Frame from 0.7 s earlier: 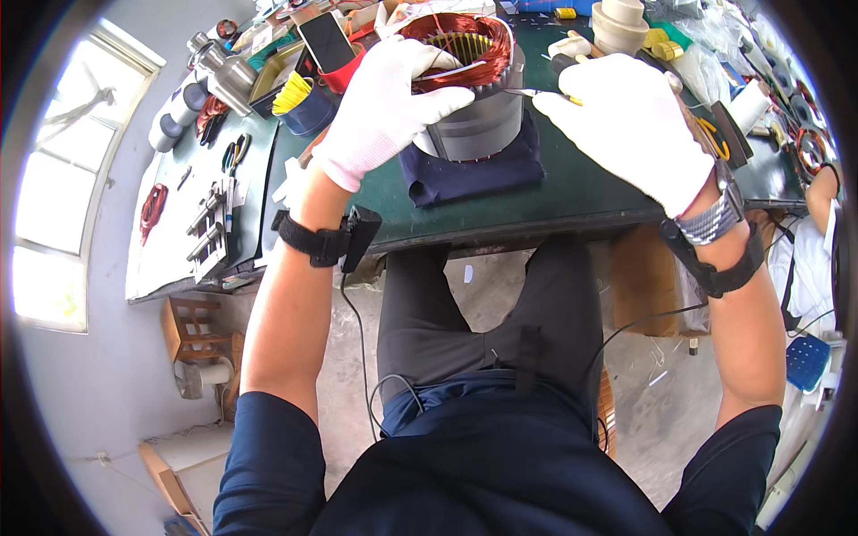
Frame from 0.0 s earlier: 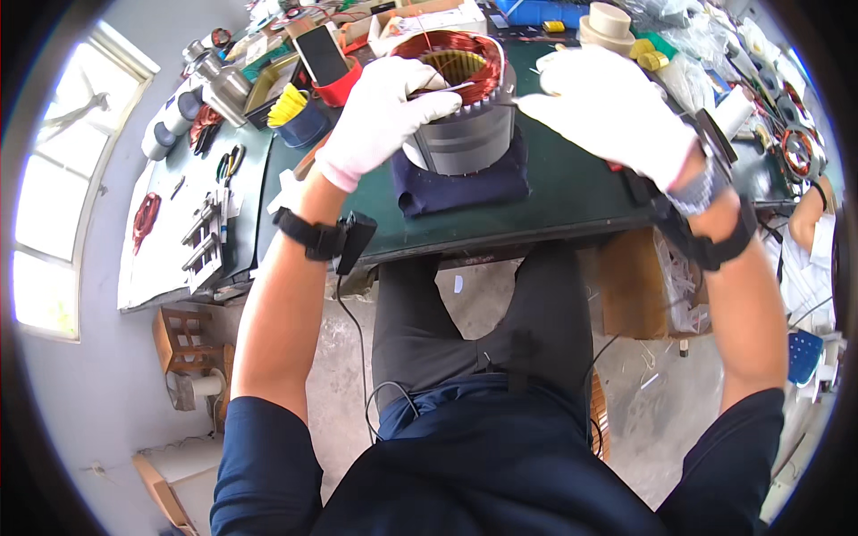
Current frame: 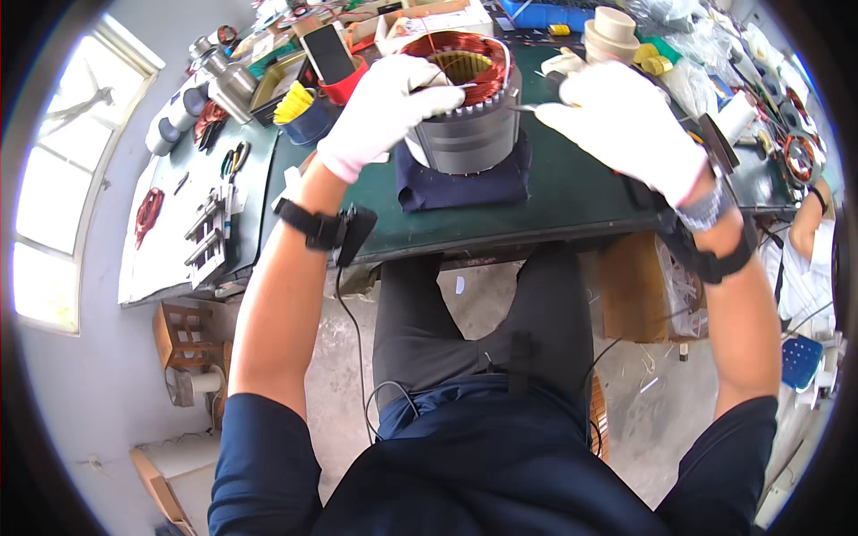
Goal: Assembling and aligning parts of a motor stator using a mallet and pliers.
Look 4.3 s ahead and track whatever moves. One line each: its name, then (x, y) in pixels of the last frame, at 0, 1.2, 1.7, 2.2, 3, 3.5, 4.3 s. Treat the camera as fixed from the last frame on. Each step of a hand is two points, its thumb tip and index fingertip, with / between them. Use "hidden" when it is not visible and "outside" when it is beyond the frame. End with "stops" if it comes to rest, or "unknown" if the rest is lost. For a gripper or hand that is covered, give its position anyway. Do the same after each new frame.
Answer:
motor stator with copper windings: (463, 105) (467, 97) (465, 100) (474, 105) (481, 105) (488, 109) (484, 103)
small cutting pliers: (534, 109) (591, 161) (559, 124) (534, 105) (525, 119) (502, 87) (499, 95)
left hand: (456, 100)/(442, 101) (496, 112)/(480, 76) (468, 115)/(470, 75) (478, 91)/(463, 89) (486, 82)/(479, 75) (493, 67)/(478, 74) (484, 70)/(473, 75)
right hand: (551, 116)/(575, 108) (595, 173)/(617, 181) (564, 136)/(584, 143) (548, 124)/(558, 126) (541, 145)/(550, 143) (522, 85)/(545, 69) (518, 90)/(535, 77)

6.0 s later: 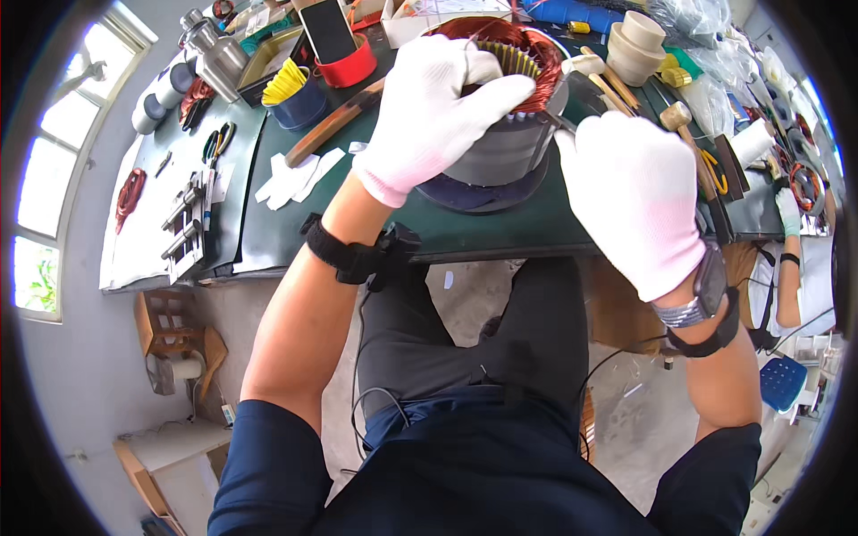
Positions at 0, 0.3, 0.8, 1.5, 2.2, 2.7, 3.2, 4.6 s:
small cutting pliers: (562, 123) (570, 122) (583, 174) stops
left hand: (516, 88)/(489, 94) (495, 79)/(457, 100) (582, 68)/(560, 53) outside (455, 36)/(453, 28) outside/(442, 6) outside (327, 169)/(325, 164)
right hand: (571, 138)/(596, 150) (587, 142)/(617, 146) (591, 184)/(612, 204) (588, 193)/(604, 200) (590, 188)/(603, 190) stops

